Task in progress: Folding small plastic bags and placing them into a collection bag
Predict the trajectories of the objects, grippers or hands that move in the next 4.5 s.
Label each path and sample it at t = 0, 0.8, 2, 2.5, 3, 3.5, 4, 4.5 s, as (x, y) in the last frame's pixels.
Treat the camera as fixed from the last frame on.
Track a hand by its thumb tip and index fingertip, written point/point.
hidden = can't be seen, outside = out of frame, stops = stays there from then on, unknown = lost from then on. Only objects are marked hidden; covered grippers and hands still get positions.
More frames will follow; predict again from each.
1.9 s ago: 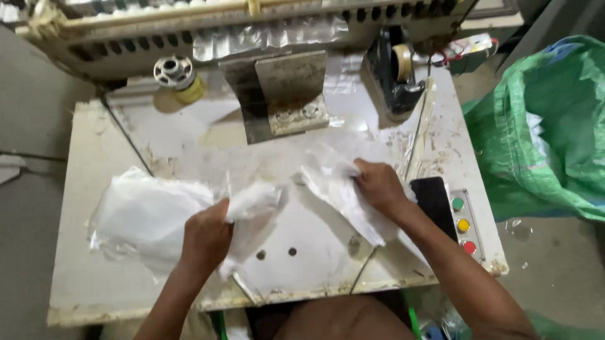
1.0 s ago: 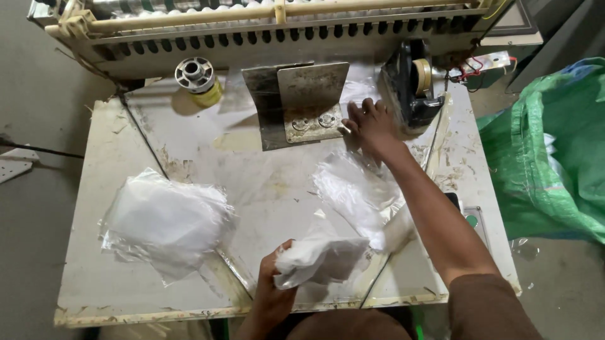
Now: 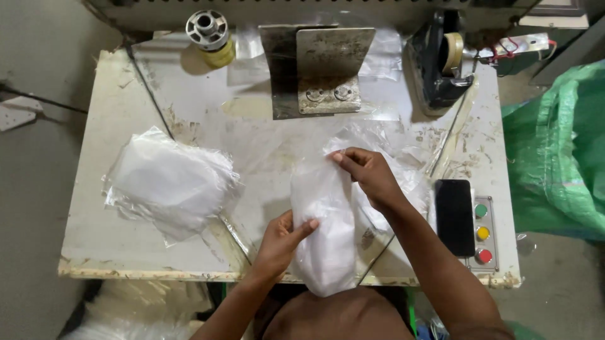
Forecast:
stack of clear plastic bags: (323, 225) (313, 227) (329, 303) (310, 296) (346, 214) (341, 222) (319, 205) (361, 186)
single clear plastic bag: hidden hidden hidden hidden hidden hidden (221, 202) (309, 204)
left hand: (320, 220)/(317, 216) (309, 227)/(311, 219) (304, 302)/(318, 295) (280, 294)/(291, 289) (306, 232)/(290, 201) (244, 212)/(242, 192) (217, 208)/(226, 208) (289, 218)/(294, 207)
right hand: (335, 159)/(331, 158) (399, 331)/(370, 306) (346, 307)/(334, 306) (332, 295)/(309, 285) (340, 234)/(339, 227) (334, 231)/(334, 215) (315, 220)/(304, 203) (353, 206)/(353, 194)

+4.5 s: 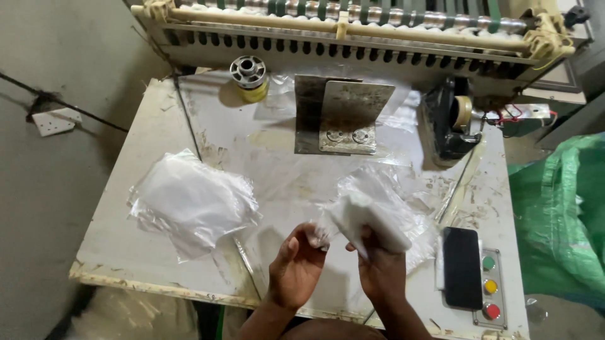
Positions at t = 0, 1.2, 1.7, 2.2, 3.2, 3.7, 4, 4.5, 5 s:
stack of clear plastic bags: (371, 219) (319, 251) (316, 246) (326, 263) (335, 253) (326, 241) (329, 242) (351, 243) (357, 277)
single clear plastic bag: (321, 231) (319, 251) (316, 245) (326, 256) (336, 253) (327, 241) (329, 242) (351, 243) (357, 276)
left hand: (302, 243)/(307, 233) (325, 270)/(313, 232) (315, 263)/(308, 230) (321, 264)/(312, 233) (331, 260)/(334, 244) (313, 264)/(329, 251) (319, 262)/(330, 250) (354, 270)/(357, 266) (343, 242)/(334, 214)
right hand: (362, 238)/(363, 226) (337, 239)/(333, 245) (308, 275)/(312, 235) (334, 256)/(331, 234) (338, 254)/(340, 250) (472, 117)/(468, 138) (478, 122)/(465, 135) (361, 268)/(368, 263) (386, 222)/(401, 191)

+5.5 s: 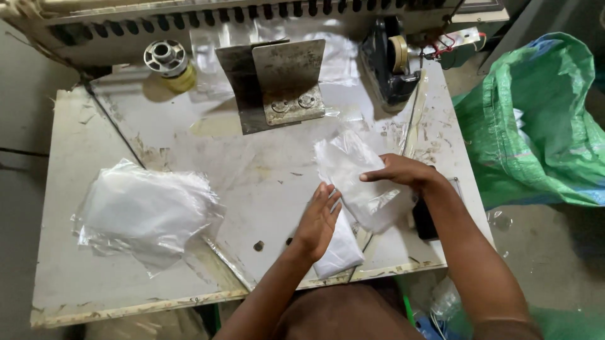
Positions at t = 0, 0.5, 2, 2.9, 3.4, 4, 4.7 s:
stack of clear plastic bags: (361, 179) (335, 217) (302, 223) (305, 189) (311, 203) (283, 185) (308, 219)
single clear plastic bag: hidden hidden hidden (199, 224) (268, 222) (300, 200) (310, 218)
left hand: (322, 189)/(322, 184) (310, 233)/(294, 200) (278, 242)/(264, 221) (191, 226)/(196, 223) (249, 238)/(260, 217) (308, 230)/(319, 220) (312, 232)/(290, 199)
right hand: (363, 176)/(364, 172) (331, 233)/(328, 202) (315, 236)/(313, 233) (302, 206)/(306, 197) (305, 214)/(299, 208) (304, 213)/(301, 219) (327, 196)/(322, 186)

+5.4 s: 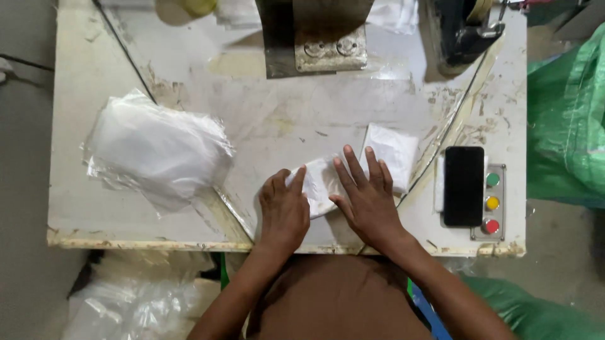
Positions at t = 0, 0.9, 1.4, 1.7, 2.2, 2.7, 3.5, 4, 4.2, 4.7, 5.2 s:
stack of clear plastic bags: (391, 156) (391, 156) (391, 156) (391, 156) (391, 156) (391, 156) (471, 148) (527, 142) outside hidden hidden
stack of clear plastic bags: (318, 187) (332, 238) (331, 213) (317, 176) (325, 196) (348, 193) (396, 172) (542, 128) outside hidden hidden
single clear plastic bag: (318, 187) (332, 238) (331, 213) (317, 176) (325, 196) (348, 193) hidden hidden hidden hidden hidden
left hand: (310, 200)/(304, 171) (324, 225)/(321, 211) (324, 212)/(327, 185) (299, 198)/(315, 176) (321, 219)/(332, 205) (348, 221)/(358, 210) (394, 165)/(388, 125) (364, 156)/(361, 129) (350, 155)/(352, 145) (351, 161)/(355, 152) (349, 159)/(352, 152)
right hand: (330, 201)/(336, 165) (334, 220)/(332, 215) (332, 201)/(332, 198) (468, 55)/(482, 27) (500, 9)/(482, 27) (396, 150)/(393, 139) (392, 190)/(424, 169) (549, 163)/(560, 154) outside (405, 68)/(436, 42) (402, 15)/(403, 16)

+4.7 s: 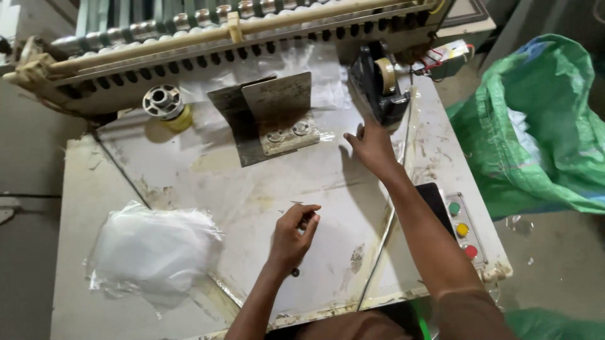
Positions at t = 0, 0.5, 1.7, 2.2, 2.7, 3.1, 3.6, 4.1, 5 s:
stack of clear plastic bags: (324, 90) (329, 86) (370, 122) (363, 218) (299, 261) (306, 282) (307, 273) (306, 268) (237, 251)
left hand: (318, 217)/(320, 209) (316, 216)/(317, 209) (345, 209)/(331, 187) (358, 235)/(366, 233) (282, 285)/(268, 284) (275, 283)/(276, 279) (267, 266)/(269, 259) (271, 261)/(268, 261) (224, 244)/(217, 254)
right hand: (345, 134)/(363, 110) (335, 95)/(337, 95) (385, 150)/(390, 148) (427, 296)/(410, 235) (320, 265)/(300, 225) (329, 255)/(329, 254) (336, 243)/(330, 237) (338, 238)/(336, 235) (357, 215)/(362, 206)

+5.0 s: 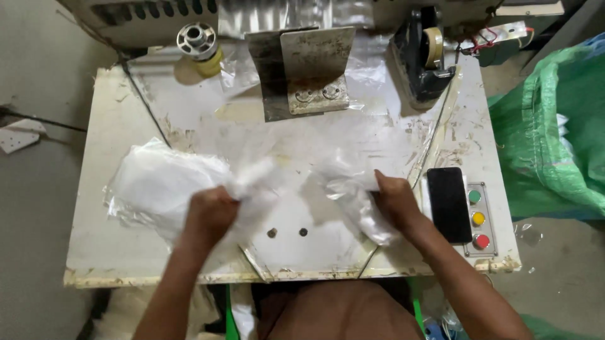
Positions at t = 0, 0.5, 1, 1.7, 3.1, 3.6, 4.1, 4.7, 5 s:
stack of clear plastic bags: (248, 194) (276, 188) (295, 201) (324, 178) (315, 239) (312, 213) (342, 188) (329, 203) (294, 190)
stack of clear plastic bags: (357, 198) (370, 144) stops
single clear plastic bag: hidden hidden hidden hidden hidden hidden (204, 198) (283, 200) (290, 194)
left hand: (236, 184)/(228, 193) (260, 201)/(259, 211) (285, 202)/(278, 221) (318, 202)/(308, 194) (304, 233)/(291, 222) (289, 217)/(284, 188) (202, 200)/(206, 201) (268, 217)/(281, 195) (295, 207)/(302, 191)
right hand: (369, 181)/(376, 173) (369, 134)/(403, 121) (377, 170)/(393, 125) (326, 186)/(334, 181) (326, 241)/(321, 230) (310, 224)/(309, 207) (337, 204)/(340, 187) (326, 211)/(328, 193) (309, 208)/(311, 186)

